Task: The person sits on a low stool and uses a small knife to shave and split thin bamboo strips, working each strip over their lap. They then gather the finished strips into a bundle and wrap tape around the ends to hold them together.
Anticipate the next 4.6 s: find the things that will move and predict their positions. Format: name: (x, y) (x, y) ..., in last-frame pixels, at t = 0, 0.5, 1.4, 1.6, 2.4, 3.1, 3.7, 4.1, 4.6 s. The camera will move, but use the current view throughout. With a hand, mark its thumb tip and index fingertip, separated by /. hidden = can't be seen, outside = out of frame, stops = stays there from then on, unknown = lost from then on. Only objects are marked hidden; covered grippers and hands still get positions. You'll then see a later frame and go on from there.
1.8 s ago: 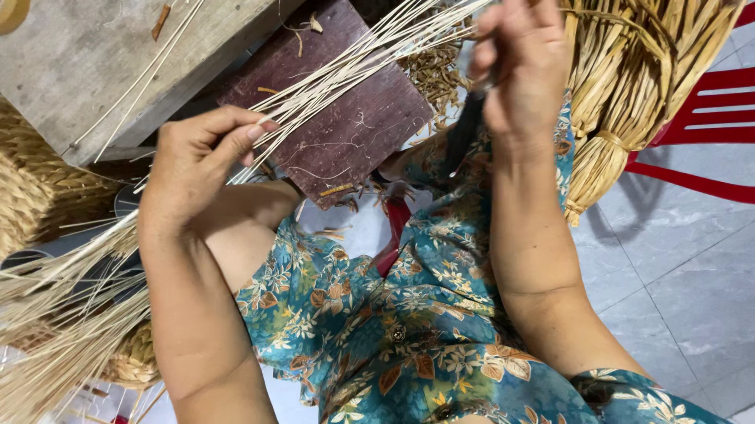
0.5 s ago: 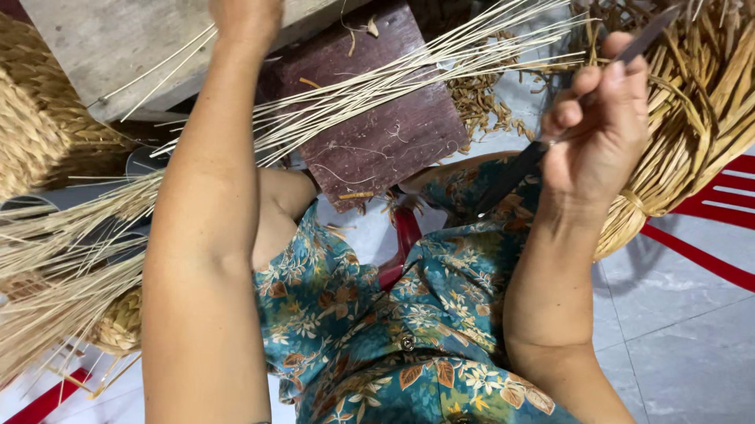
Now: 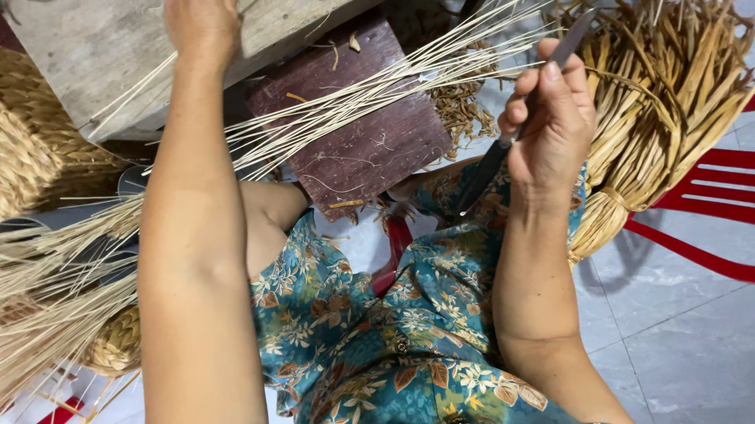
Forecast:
small black-handled knife: (523, 118) (490, 128) (421, 143) (493, 121) (555, 119) (533, 119) (489, 124) (469, 127) (405, 160)
thin bamboo strip: (147, 78) (138, 140) (502, 86) (507, 90) (483, 91) (446, 84) (430, 104) (429, 107) (437, 110)
right hand: (555, 66)/(550, 51) (502, 72)/(491, 53) (415, 110)/(408, 82) (500, 80)/(498, 48) (606, 61)/(618, 31) (561, 54)/(565, 42) (496, 74)/(493, 51) (468, 89)/(466, 69) (395, 132)/(388, 98)

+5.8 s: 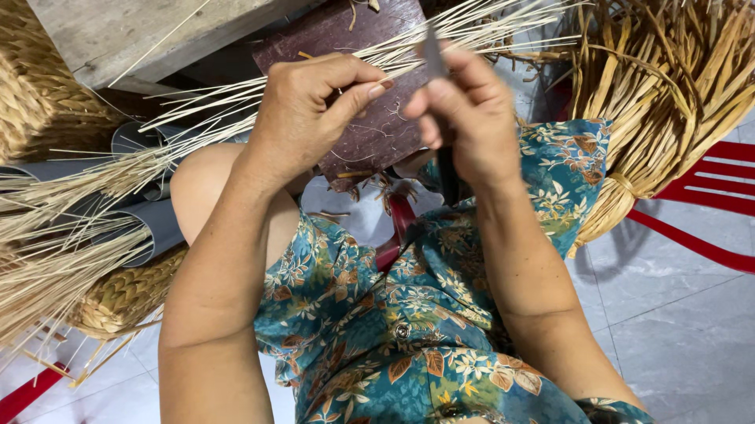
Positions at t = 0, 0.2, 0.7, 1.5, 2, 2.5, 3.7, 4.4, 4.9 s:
small black-handled knife: (441, 118) (506, 93) (463, 107) (450, 110) (449, 112) (435, 116) (456, 112) (484, 106) (425, 125)
thin bamboo strip: (501, 40) (486, 42) (474, 40) (491, 29) (493, 29) (494, 34) (456, 50) (478, 45) (567, 45)
left hand: (379, 87)/(381, 78) (373, 87)/(375, 78) (353, 80)/(360, 75) (369, 75)/(381, 61) (371, 80)/(374, 69) (371, 79)/(371, 70) (348, 98)/(348, 100) (365, 89)/(358, 89) (369, 90)/(367, 86)
right hand: (435, 84)/(428, 52) (514, 40)/(515, 14) (460, 69)/(466, 30) (439, 82)/(440, 39) (444, 76)/(444, 35) (434, 87)/(431, 50) (461, 69)/(454, 40) (498, 50)/(494, 25) (416, 96)/(410, 62)

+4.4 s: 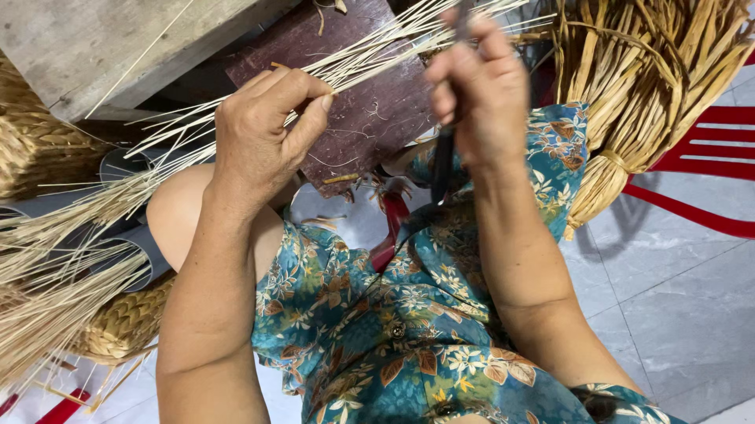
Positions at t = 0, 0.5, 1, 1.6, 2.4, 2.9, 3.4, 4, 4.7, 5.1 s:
small black-handled knife: (453, 100) (396, 126) (439, 98) (444, 95) (406, 117) (435, 105) (398, 110) (429, 100) (472, 88) (555, 79)
thin bamboo strip: (436, 41) (525, 32) (446, 34) (433, 42) (409, 56) (459, 26) (461, 23) (460, 27) (399, 64) (320, 83)
left hand: (328, 97)/(321, 98) (332, 98)/(330, 94) (344, 106)/(341, 74) (298, 56)/(286, 68) (271, 43)/(273, 48) (313, 93)/(325, 91) (352, 82)/(357, 63) (353, 90)/(363, 71) (358, 85)/(357, 76) (319, 81)/(320, 77)
right hand: (460, 43)/(454, 18) (383, 98)/(374, 64) (432, 57)/(429, 30) (442, 55)/(433, 26) (392, 89)/(380, 67) (428, 60)/(418, 30) (388, 74)/(377, 39) (434, 58)/(430, 17) (481, 39)/outside (606, 2)/outside

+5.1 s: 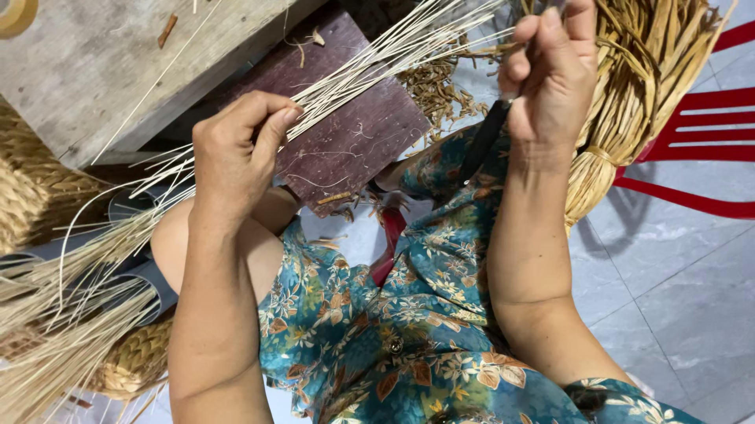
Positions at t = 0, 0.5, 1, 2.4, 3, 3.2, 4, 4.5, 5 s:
small black-handled knife: (514, 85) (431, 111) (399, 132) (425, 110) (402, 121) (460, 99) (445, 92) (448, 87) (416, 91)
thin bamboo strip: (295, 111) (324, 111) (329, 102) (339, 93) (359, 99) (379, 82) (453, 26) (459, 19) (435, 35)
left hand: (294, 109)/(294, 106) (314, 114)/(311, 110) (323, 101)/(322, 97) (322, 107)/(319, 97) (326, 118)/(335, 114) (315, 123)/(325, 121) (325, 106)/(334, 97) (309, 111)/(316, 110) (311, 112)/(320, 104)
right hand: (547, 12)/outside (424, 71)/(419, 47) (387, 107)/(382, 55) (418, 70)/(418, 44) (389, 92)/(386, 57) (462, 51)/(464, 29) (436, 52)/(426, 20) (449, 44)/(441, 14) (415, 61)/(402, 36)

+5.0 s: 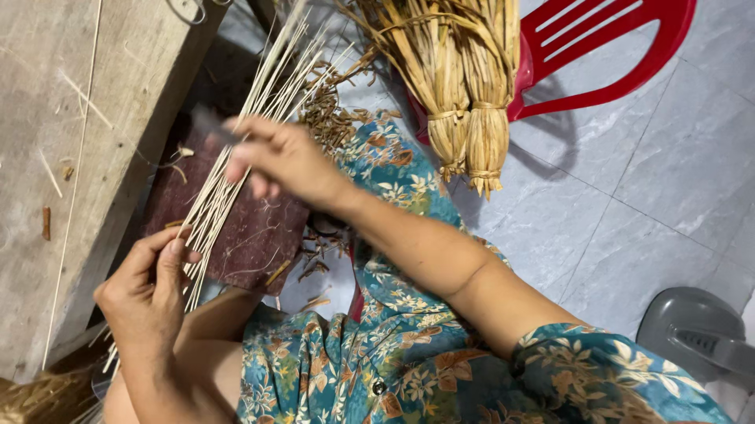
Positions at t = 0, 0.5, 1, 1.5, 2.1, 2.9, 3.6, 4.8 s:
small black-handled knife: (260, 167) (286, 171) (266, 186) (280, 182) (275, 203) (256, 218) (263, 201) (263, 202)
thin bamboo strip: (245, 118) (223, 168) (204, 184) (214, 181) (209, 186) stops
left hand: (176, 237)/(183, 225) (170, 250)/(176, 242) (159, 251)/(161, 239) (167, 242)/(172, 238) (176, 239)/(181, 234) (178, 244)/(179, 239) (163, 250)/(163, 241) (178, 246)/(173, 244)
right hand: (238, 149)/(218, 133) (258, 143)/(248, 121) (232, 162)/(225, 152) (245, 147)/(239, 139) (241, 177)/(225, 152) (234, 208)/(217, 192) (233, 181)/(220, 163) (232, 181)/(224, 171)

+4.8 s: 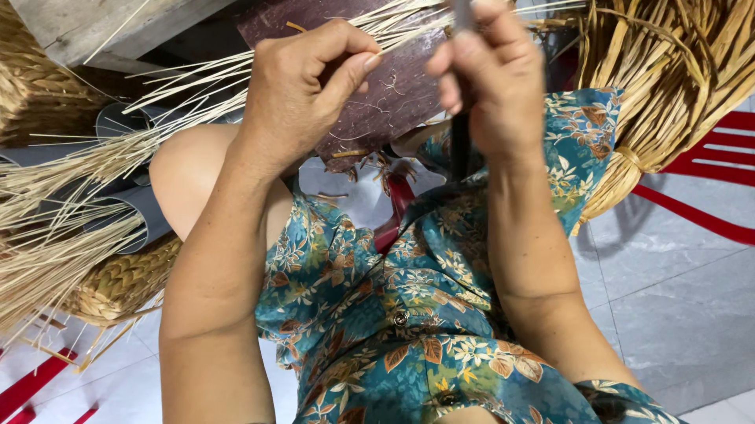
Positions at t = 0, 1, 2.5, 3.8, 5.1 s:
small black-handled knife: (462, 82) (478, 79) (500, 82) (486, 63) (438, 80)
thin bamboo strip: (117, 32) (117, 32) (117, 32) outside outside
left hand: (374, 55)/(372, 50) (353, 46)/(358, 44) (274, 39)/outside outside (386, 50)/(388, 41)
right hand: (462, 35)/(458, 18) (481, 19)/outside (537, 0)/outside (500, 14)/outside (435, 44)/(422, 20)

